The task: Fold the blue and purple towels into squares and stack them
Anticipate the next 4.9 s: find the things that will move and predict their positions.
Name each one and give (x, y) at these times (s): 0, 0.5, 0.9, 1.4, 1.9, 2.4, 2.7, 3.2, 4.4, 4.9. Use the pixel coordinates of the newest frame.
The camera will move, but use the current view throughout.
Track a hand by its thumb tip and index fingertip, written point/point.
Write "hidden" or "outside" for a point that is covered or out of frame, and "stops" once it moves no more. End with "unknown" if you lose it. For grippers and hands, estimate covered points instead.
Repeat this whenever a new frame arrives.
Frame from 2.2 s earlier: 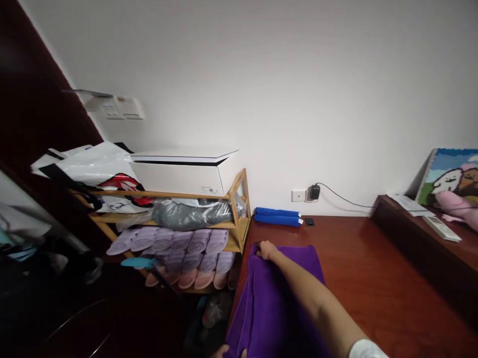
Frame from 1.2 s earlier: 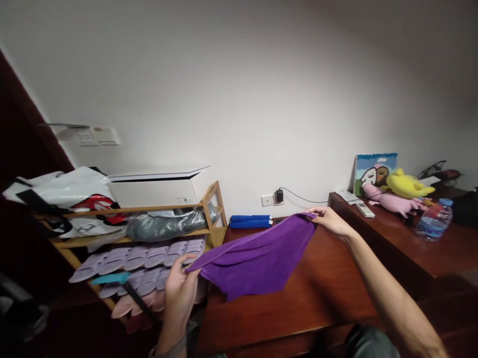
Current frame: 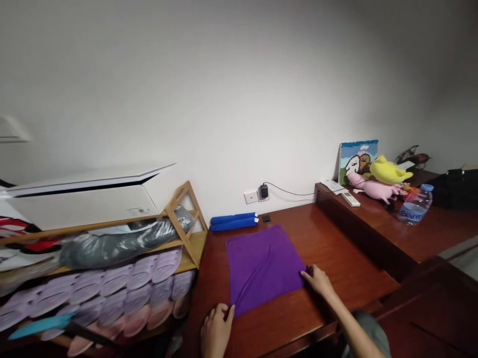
purple towel: (263, 266) (266, 265) (269, 279) (270, 292) (269, 294) (270, 288) (266, 284) (266, 282) (266, 280) (261, 293)
left hand: (232, 306)/(228, 314) (228, 304)/(227, 312) (231, 318)/(226, 331) (230, 346)/(230, 340) (251, 273)/(249, 262) (255, 260)/(252, 250) (252, 256)/(248, 247) (252, 253)/(250, 244) (255, 298)/(252, 281) (252, 303)/(249, 291)
right hand: (302, 271)/(305, 271) (310, 272)/(316, 274) (315, 285)/(323, 291) (324, 312)/(321, 309) (280, 257)/(280, 247) (276, 249)/(278, 240) (275, 248)/(276, 239) (277, 245)/(280, 236) (275, 285)/(277, 267) (278, 281)/(278, 266)

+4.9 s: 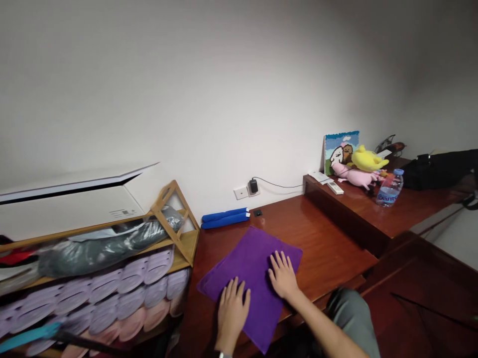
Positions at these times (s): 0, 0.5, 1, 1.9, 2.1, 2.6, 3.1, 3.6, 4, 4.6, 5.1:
left hand: (246, 291)/(243, 280) (236, 304)/(229, 291) (238, 301)/(236, 284) (245, 298)/(241, 281) (241, 303)/(235, 286) (258, 291)/(253, 276) (240, 302)/(232, 287) (257, 269)/(255, 258) (228, 279)/(222, 268) (260, 258)/(258, 248) (228, 266)/(224, 258)
right hand: (270, 268)/(270, 255) (268, 262)/(264, 249) (271, 284)/(275, 268) (272, 276)/(274, 262) (271, 279)/(275, 263) (274, 286)/(276, 269) (265, 266)/(269, 252) (265, 265)/(269, 252) (265, 264)/(270, 251) (265, 252)/(269, 241) (265, 250)/(269, 240)

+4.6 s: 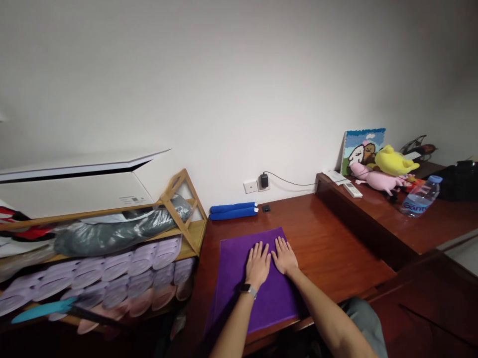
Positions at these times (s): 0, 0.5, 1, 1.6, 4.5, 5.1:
purple towel: (256, 280) (256, 280) (256, 280) (256, 280) (304, 219) (305, 219)
left hand: (266, 257)/(265, 246) (234, 260)/(229, 251) (250, 250)/(249, 240) (230, 247)/(226, 239) (211, 275)/(207, 263) (209, 275)/(202, 269)

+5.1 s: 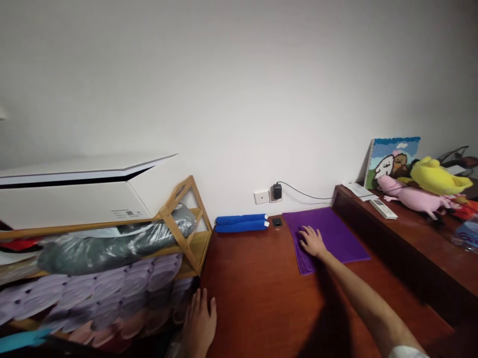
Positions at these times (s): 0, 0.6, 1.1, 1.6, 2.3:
blue towel: (240, 227) (238, 237) (257, 294) (260, 328) (274, 356)
left hand: (212, 301)/(205, 290) (213, 304)/(205, 292) (211, 299)/(211, 286) outside/(268, 335) outside
right hand: (300, 240)/(297, 231) (258, 248)/(258, 242) (275, 321)/(281, 300) outside/(282, 335) outside

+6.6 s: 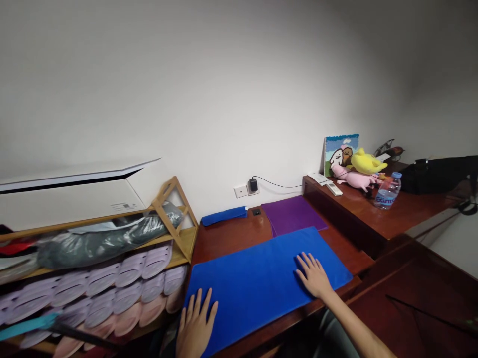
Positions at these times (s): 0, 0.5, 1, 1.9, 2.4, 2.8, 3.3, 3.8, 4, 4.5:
left hand: (213, 307)/(212, 288) (215, 272)/(212, 261) (212, 272)/(208, 261) stops
right hand: (295, 269)/(294, 255) (248, 262)/(250, 249) (300, 236)/(302, 228) (270, 251)/(271, 240) (308, 233)/(310, 225) (299, 234)/(300, 225) (272, 247)/(272, 237) (305, 233)/(307, 225) (305, 232)/(307, 225) (261, 256)/(260, 244)

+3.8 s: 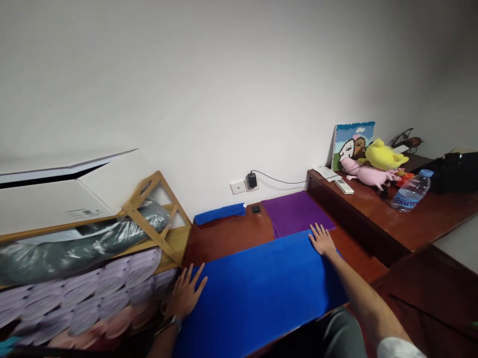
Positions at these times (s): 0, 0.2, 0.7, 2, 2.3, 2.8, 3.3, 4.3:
right hand: (309, 235)/(311, 225) (309, 234)/(311, 225) (261, 261)/(260, 247) (285, 248)/(285, 236) (315, 234)/(315, 225) (304, 250)/(303, 237) (241, 307)/(245, 282) (230, 303)/(234, 279)

